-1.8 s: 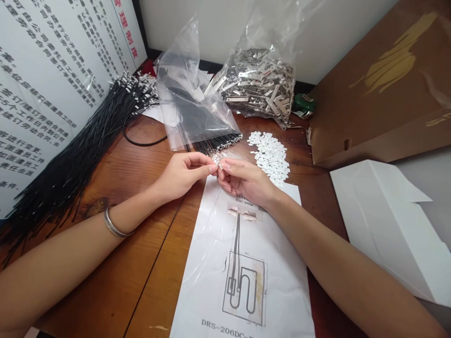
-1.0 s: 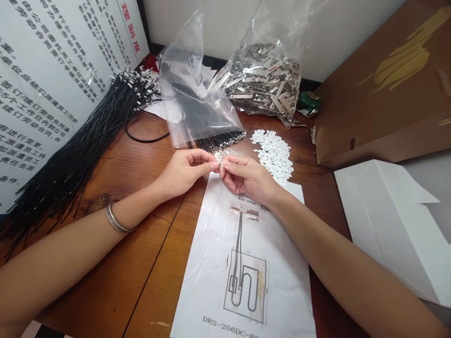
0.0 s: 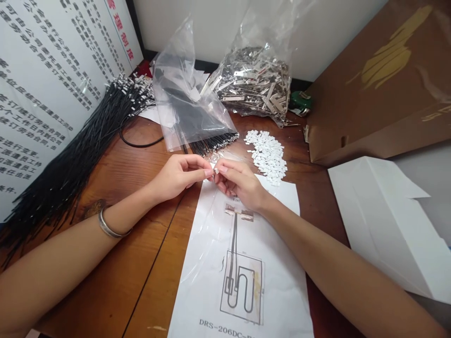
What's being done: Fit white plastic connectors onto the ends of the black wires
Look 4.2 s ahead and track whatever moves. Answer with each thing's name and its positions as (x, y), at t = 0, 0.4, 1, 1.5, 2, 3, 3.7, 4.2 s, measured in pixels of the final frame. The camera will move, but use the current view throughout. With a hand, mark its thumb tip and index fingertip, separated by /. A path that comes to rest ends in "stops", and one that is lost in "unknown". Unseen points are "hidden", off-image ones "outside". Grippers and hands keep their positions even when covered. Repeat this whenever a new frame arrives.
right hand: (216, 166)/(219, 181) (216, 172)/(220, 186) (215, 174)/(223, 190) (212, 175)/(222, 190) (215, 171)/(221, 187) stops

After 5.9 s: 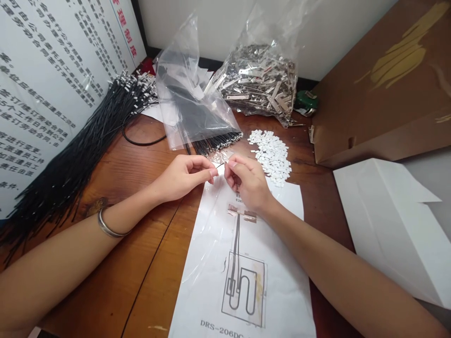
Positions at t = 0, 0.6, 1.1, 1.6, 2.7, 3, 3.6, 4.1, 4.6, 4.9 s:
thin black wire: (161, 238) (154, 243) (154, 243) (157, 243) (191, 194) (206, 182) (206, 173) (193, 157) (188, 158) (184, 192)
small white plastic connector: (230, 161) (229, 157) (230, 161) (231, 164) (289, 169) (313, 171) (296, 146) (277, 136) (275, 133) (282, 136)
left hand: (220, 174)/(215, 181) (217, 167)/(216, 174) (217, 165)/(217, 173) (221, 176)/(218, 183) (225, 182)/(212, 199) (223, 178)/(209, 198) (218, 173)/(228, 175) (216, 156)/(205, 185) (213, 156)/(207, 182) (217, 181)/(208, 195)
right hand: (226, 164)/(229, 179) (229, 157)/(223, 175) (218, 169)/(218, 176) (219, 165)/(215, 168) (225, 161)/(219, 164) (225, 171)/(217, 170) (235, 147)/(229, 153) (228, 153)/(224, 169) (228, 160)/(219, 167) (221, 163)/(211, 169)

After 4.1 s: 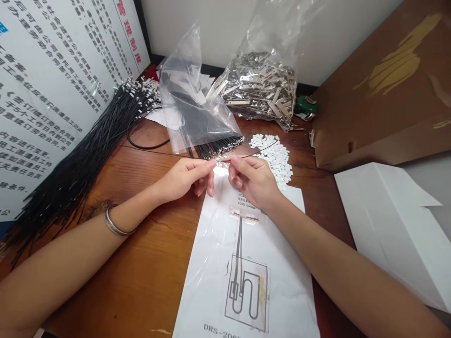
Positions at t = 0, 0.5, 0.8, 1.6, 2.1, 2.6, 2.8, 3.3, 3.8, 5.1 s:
thin black wire: (197, 160) (192, 160) (188, 194) (113, 172) (78, 161) hidden hidden hidden hidden hidden
left hand: (220, 159)/(208, 187) (218, 159)/(210, 185) (221, 184)/(211, 197) (124, 111)/(147, 125) (84, 106)/(103, 115) (203, 162)/(194, 171) (201, 162)/(187, 166) (193, 160)/(185, 164) (196, 161)/(187, 166) (208, 172)/(203, 178)
right hand: (231, 156)/(228, 171) (231, 163)/(222, 169) (225, 165)/(215, 172) (218, 170)/(213, 173) (215, 173)/(213, 180) (223, 165)/(220, 171) (229, 158)/(226, 165) (224, 161)/(222, 169) (224, 163)/(222, 171) (219, 183)/(204, 157)

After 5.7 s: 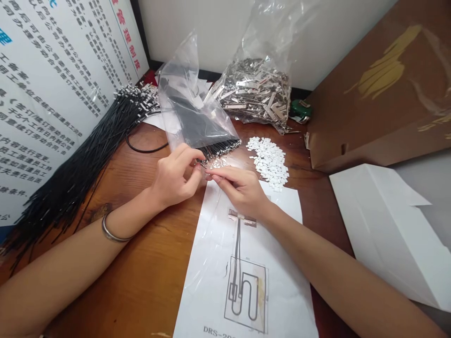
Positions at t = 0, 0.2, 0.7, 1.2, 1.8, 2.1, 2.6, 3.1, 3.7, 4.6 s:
thin black wire: (197, 161) (197, 169) (196, 175) (198, 197) (199, 210) (196, 206) (186, 230) (179, 232) (171, 237) (172, 238)
left hand: (199, 165)/(203, 163) (201, 172)/(210, 168) (208, 173)/(209, 172) (217, 200)/(214, 197) (216, 206)/(229, 209) (215, 192)/(234, 185) (214, 166)/(197, 176) (221, 179)/(223, 193) (222, 178)/(215, 196) (224, 182)/(214, 191)
right hand: (215, 178)/(202, 175) (215, 179)/(201, 174) (223, 161)/(213, 167) (264, 140)/(251, 145) (257, 142)/(245, 145) (272, 142)/(257, 136) (238, 151)/(225, 155) (223, 168)/(213, 168) (225, 167)/(219, 169) (224, 164)/(220, 168)

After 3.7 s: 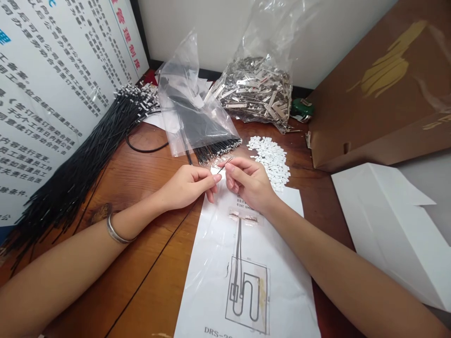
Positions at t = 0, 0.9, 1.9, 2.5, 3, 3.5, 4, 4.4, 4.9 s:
thin black wire: (171, 238) (172, 239) (168, 240) (200, 257) (204, 265) (229, 260) (205, 255) (201, 246) (180, 249)
left hand: (223, 179)/(215, 197) (225, 183)/(214, 192) (224, 183)/(220, 197) (227, 204)/(226, 215) (227, 211)/(219, 221) (227, 210)/(221, 218) (223, 203)/(214, 214) (224, 197)/(219, 206) (224, 188)/(223, 198)
right hand: (225, 167)/(219, 169) (224, 164)/(221, 168) (220, 169)/(224, 173) (222, 161)/(230, 168) (221, 163)/(229, 169) (215, 168)/(224, 175) (228, 157)/(235, 164) (225, 164)/(219, 171) (224, 165)/(223, 180)

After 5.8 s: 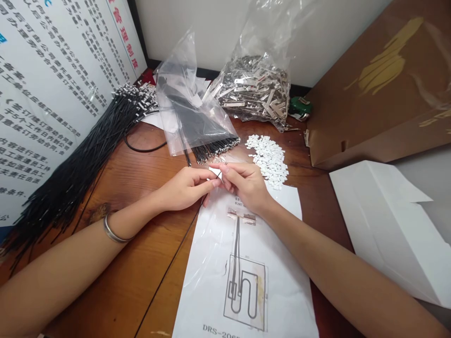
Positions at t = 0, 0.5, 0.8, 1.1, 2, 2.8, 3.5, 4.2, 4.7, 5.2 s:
thin black wire: (173, 253) (172, 255) (172, 255) (171, 257) (170, 257) (165, 256) stops
left hand: (220, 183)/(218, 197) (219, 180)/(220, 194) (219, 181)/(218, 194) (217, 179)/(223, 179) (216, 168)/(214, 176) (214, 170)/(213, 180) (216, 172)/(214, 182) (217, 172)/(215, 180) (217, 172)/(213, 182) (215, 173)/(208, 185)
right hand: (220, 166)/(224, 189) (216, 167)/(203, 168) (225, 158)/(212, 161) (251, 159)/(248, 154) (218, 162)/(219, 163) (215, 170)/(217, 164) (215, 168)/(217, 167) (217, 170)/(218, 168) (215, 170)/(218, 168) (213, 172)/(210, 168)

